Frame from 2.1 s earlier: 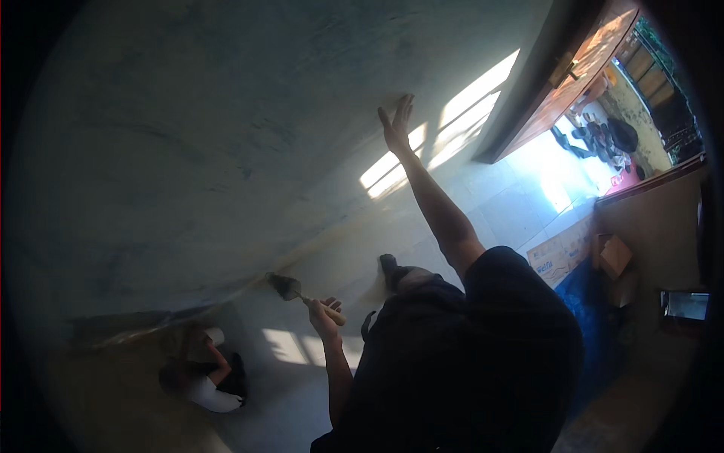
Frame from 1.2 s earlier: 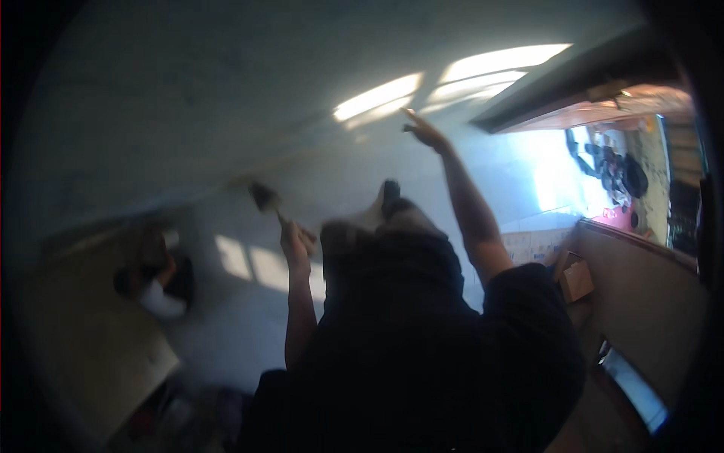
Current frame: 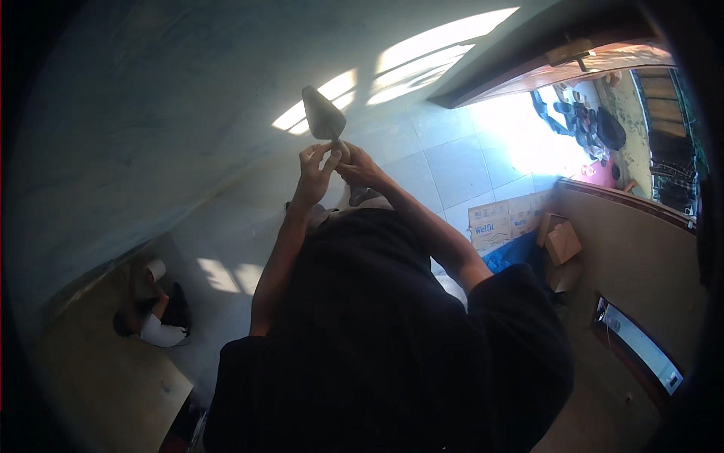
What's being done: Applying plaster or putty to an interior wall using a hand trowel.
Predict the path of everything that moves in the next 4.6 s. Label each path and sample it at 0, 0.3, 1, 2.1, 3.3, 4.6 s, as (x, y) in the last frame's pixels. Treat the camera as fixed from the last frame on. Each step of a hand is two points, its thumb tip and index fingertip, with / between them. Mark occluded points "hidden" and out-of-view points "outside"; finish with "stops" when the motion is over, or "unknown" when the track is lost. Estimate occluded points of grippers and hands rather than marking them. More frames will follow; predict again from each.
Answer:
pointed metal hand trowel: (331, 131) (363, 108) (354, 90) (343, 84) (341, 87) (340, 91)
left hand: (338, 156)/(332, 143) (293, 169)/(296, 166) (281, 181)/(287, 178) (271, 237)/(272, 239) (263, 237)/(265, 239) (274, 247)/(275, 248)
right hand: (331, 157)/(333, 154) (354, 127)/(364, 147) (348, 104)/(359, 112) (343, 93)/(351, 101) (338, 97)/(345, 105) (336, 97)/(343, 107)

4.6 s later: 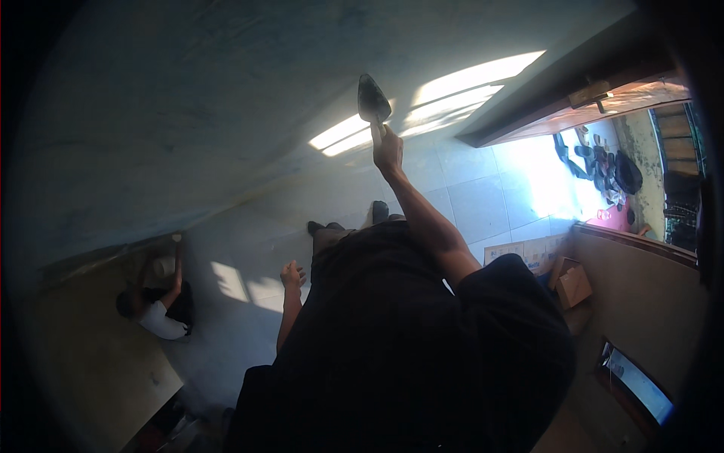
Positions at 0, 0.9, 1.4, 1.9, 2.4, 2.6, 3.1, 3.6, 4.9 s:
pointed metal hand trowel: (376, 116) (389, 124) (387, 81) (388, 125) (322, 144) (318, 152) (305, 144) (332, 147) (306, 151)
left hand: (293, 258)/(294, 260) (284, 255)/(285, 258) (284, 250)/(285, 252) (291, 261)/(292, 263) (293, 252)/(293, 254) (294, 259)/(296, 260) (287, 283)/(289, 284) (284, 258)/(286, 259) (319, 167)/(327, 180)
right hand: (372, 121)/(377, 131) (384, 132)/(385, 144) (378, 86)/(375, 100) (385, 130)/(380, 151) (329, 152)/(337, 153) (322, 162)/(328, 167) (309, 152)/(316, 153) (335, 157)/(345, 168) (338, 156)/(341, 156)

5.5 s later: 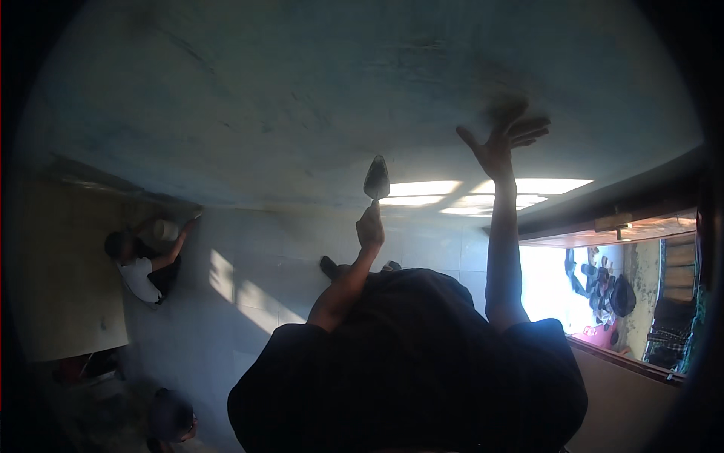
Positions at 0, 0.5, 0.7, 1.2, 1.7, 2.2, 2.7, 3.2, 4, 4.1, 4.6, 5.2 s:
pointed metal hand trowel: (376, 193) (381, 171) (369, 201) (371, 200) (363, 187) (327, 181) (301, 121) (274, 82) (286, 64) (289, 63) (311, 60) (316, 49)
left hand: (376, 204)/(376, 209) (380, 180)/(381, 181) (370, 205)/(372, 212) (373, 206)/(375, 215) (367, 198)/(366, 198) (329, 194)/(339, 213) (305, 151)/(321, 165) (287, 115)/(306, 137) (295, 92)/(315, 114) (296, 94)/(315, 116) (319, 86)/(334, 108) (328, 81)/(343, 107)
right hand: (456, 129)/(523, 103) (462, 136)/(524, 112) (456, 138)/(523, 112) (454, 138)/(526, 112) (455, 137)/(526, 111) (452, 166)/(501, 130) (431, 233)/(433, 211) (428, 236)/(428, 216) unknown

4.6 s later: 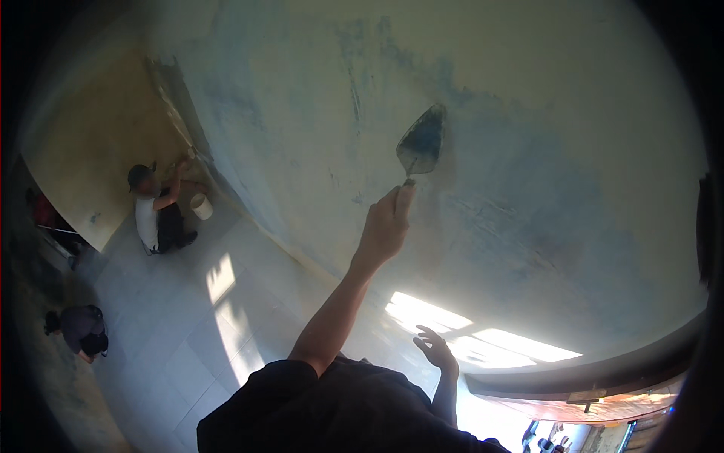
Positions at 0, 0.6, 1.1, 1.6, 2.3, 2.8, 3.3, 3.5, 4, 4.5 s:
pointed metal hand trowel: (414, 163) (423, 158) (408, 191) (409, 178) (394, 179) (359, 145) (333, 161) (311, 141) (287, 97) (263, 76)
left hand: (410, 186)/(409, 209) (418, 186)/(416, 212) (406, 207)/(402, 230) (398, 202)/(393, 221) (384, 201)/(383, 223) (357, 173)/(361, 201) (333, 182)/(342, 201) (312, 161)/(322, 178) (284, 117)/(288, 139) (258, 90)/(260, 114)
right hand: (414, 341)/(420, 327) (424, 339)/(428, 326) (420, 338)/(423, 324) (414, 341)/(418, 329) (412, 342)/(416, 330) (424, 345)/(428, 335) (420, 333)/(424, 323) (414, 325)/(417, 317) (371, 301)/(375, 294) (358, 287)/(362, 279)

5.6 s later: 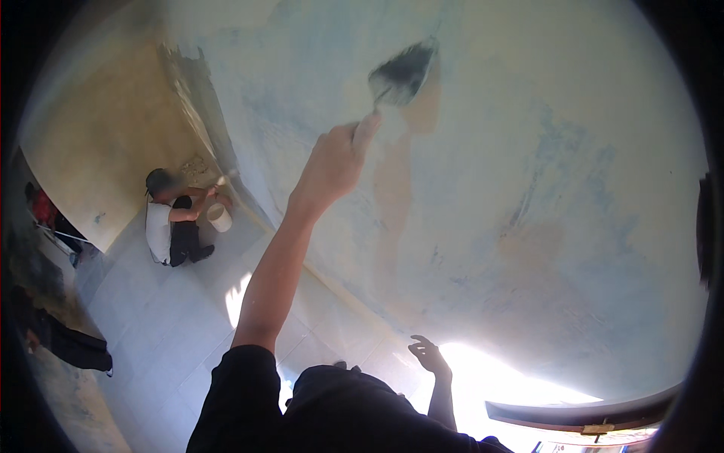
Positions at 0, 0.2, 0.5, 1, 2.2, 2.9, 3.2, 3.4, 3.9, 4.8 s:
pointed metal hand trowel: (388, 92) (375, 94) (372, 94) (384, 100) (393, 110) (374, 27) (368, 35) (374, 49) (380, 43) (368, 33)
left hand: (373, 118)/(364, 145) (361, 119)/(353, 156) (361, 121)/(351, 166) (375, 125)/(361, 165) (378, 131)/(358, 170) (364, 55)/(347, 105) (356, 57)/(342, 106) (365, 66)/(347, 115) (362, 69)/(346, 111) (353, 57)/(331, 102)

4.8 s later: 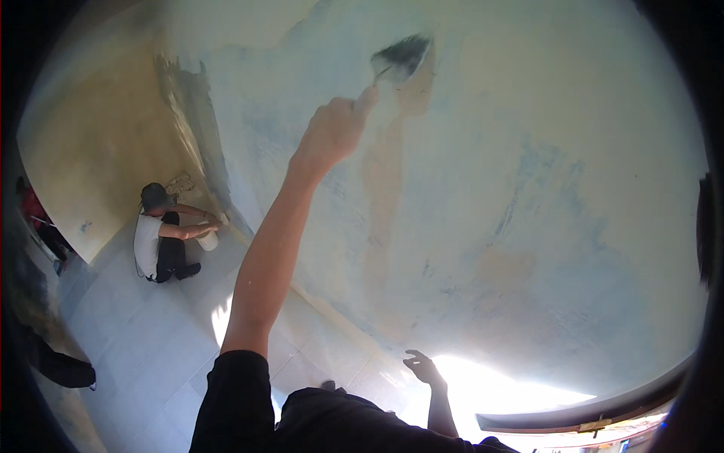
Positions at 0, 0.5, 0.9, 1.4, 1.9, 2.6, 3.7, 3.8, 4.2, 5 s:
pointed metal hand trowel: (387, 70) (412, 83) (394, 39) (377, 71) (387, 63) (385, 27) (376, 65) (370, 71) (377, 79) (390, 59)
left hand: (374, 92)/(347, 131) (398, 100)/(369, 135) (377, 70)/(360, 110) (370, 89)/(353, 134) (376, 89)/(353, 131) (369, 50)/(346, 104) (367, 87)/(346, 137) (364, 88)/(342, 138) (369, 93)/(348, 136) (379, 77)/(357, 119)

